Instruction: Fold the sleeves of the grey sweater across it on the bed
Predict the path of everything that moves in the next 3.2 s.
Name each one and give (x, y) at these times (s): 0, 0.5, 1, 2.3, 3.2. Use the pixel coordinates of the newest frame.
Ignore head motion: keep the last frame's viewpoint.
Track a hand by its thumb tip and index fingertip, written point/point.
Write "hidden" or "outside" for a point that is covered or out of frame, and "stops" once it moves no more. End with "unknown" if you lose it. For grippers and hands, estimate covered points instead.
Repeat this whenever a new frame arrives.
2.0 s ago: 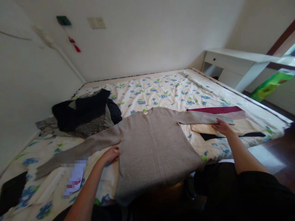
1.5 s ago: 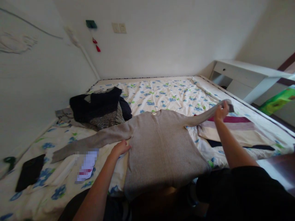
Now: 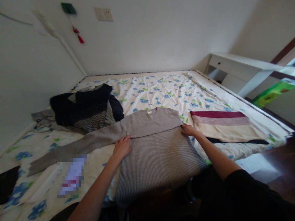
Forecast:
right hand: (182, 132)/(180, 126) (182, 130)/(183, 127) (181, 131)/(181, 128) (178, 112)/(178, 112) (185, 125)/(185, 125)

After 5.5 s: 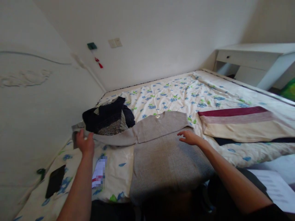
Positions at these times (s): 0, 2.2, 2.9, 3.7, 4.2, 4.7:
left hand: (96, 128)/(86, 124) (140, 142)/(142, 140) (137, 143)/(138, 141) (139, 143)/(140, 142) (138, 142)/(138, 142) (137, 143)/(138, 144)
right hand: (180, 139)/(177, 136) (185, 122)/(187, 122) (187, 125)/(188, 127) (189, 125)/(189, 123) (190, 124)/(192, 127) (190, 125)/(192, 125)

